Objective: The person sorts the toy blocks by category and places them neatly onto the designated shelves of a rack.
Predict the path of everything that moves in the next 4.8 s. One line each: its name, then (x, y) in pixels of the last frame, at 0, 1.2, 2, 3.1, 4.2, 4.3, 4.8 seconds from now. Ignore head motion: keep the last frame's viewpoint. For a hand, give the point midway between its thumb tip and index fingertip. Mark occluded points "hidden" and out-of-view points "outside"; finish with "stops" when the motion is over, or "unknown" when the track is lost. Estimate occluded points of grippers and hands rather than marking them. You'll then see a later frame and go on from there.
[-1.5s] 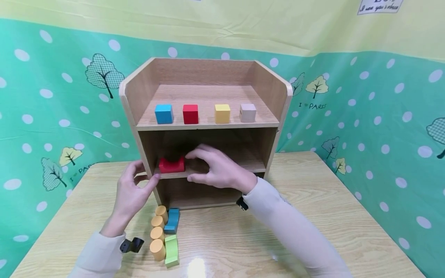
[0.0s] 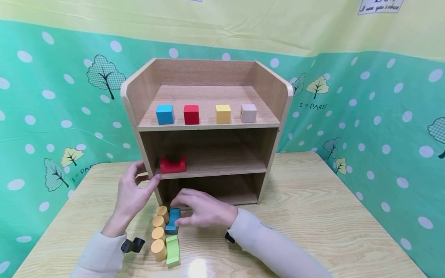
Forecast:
blue arch block: (173, 222) (173, 221) (177, 221) (184, 224) (188, 226) stops
right hand: (169, 217) (165, 223) (167, 224) (182, 223) (184, 229) stops

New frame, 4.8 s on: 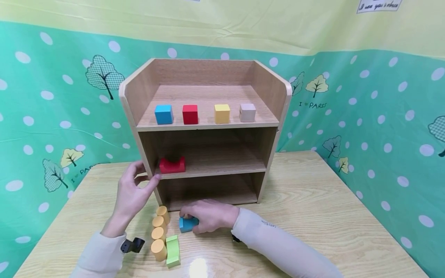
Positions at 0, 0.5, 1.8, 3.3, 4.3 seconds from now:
blue arch block: (188, 224) (193, 220) (199, 197) (205, 163) (205, 163)
right hand: (184, 228) (187, 223) (194, 199) (198, 164) (200, 165)

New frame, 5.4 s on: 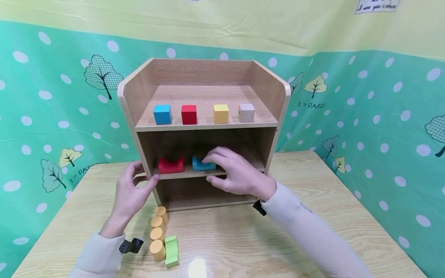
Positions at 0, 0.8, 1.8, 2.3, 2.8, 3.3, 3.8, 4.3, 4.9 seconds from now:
green arch block: (171, 252) (171, 252) (171, 252) (171, 252) (171, 252) (171, 252) (173, 250) (177, 248) (180, 246)
right hand: (202, 172) (192, 195) (177, 218) (170, 234) (167, 247) (166, 253) (169, 253) (168, 254) (174, 254)

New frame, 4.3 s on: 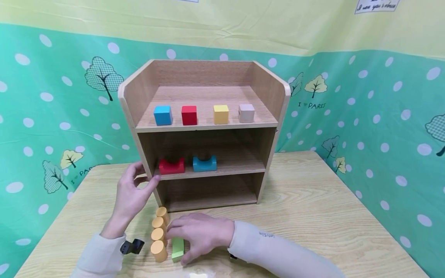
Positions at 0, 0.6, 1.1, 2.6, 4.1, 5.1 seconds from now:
green arch block: (178, 249) (181, 246) (180, 247) (185, 241) (197, 221) (217, 201)
right hand: (169, 255) (175, 254) (179, 250) (183, 243) (193, 224) (213, 204)

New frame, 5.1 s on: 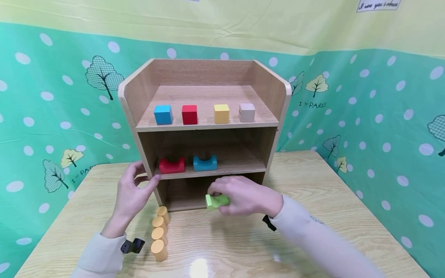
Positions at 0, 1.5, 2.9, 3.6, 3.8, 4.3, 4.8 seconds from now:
green arch block: (218, 201) (234, 161) stops
right hand: (213, 204) (228, 162) (227, 160) (225, 162) (223, 165) (218, 177) (205, 194)

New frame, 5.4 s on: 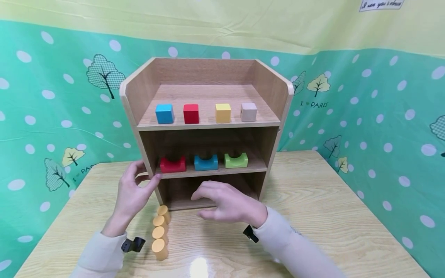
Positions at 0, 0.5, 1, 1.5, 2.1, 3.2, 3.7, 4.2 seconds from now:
right hand: (192, 209) (182, 217) (174, 218) (167, 213) (159, 215) (164, 215) (165, 215) (168, 212)

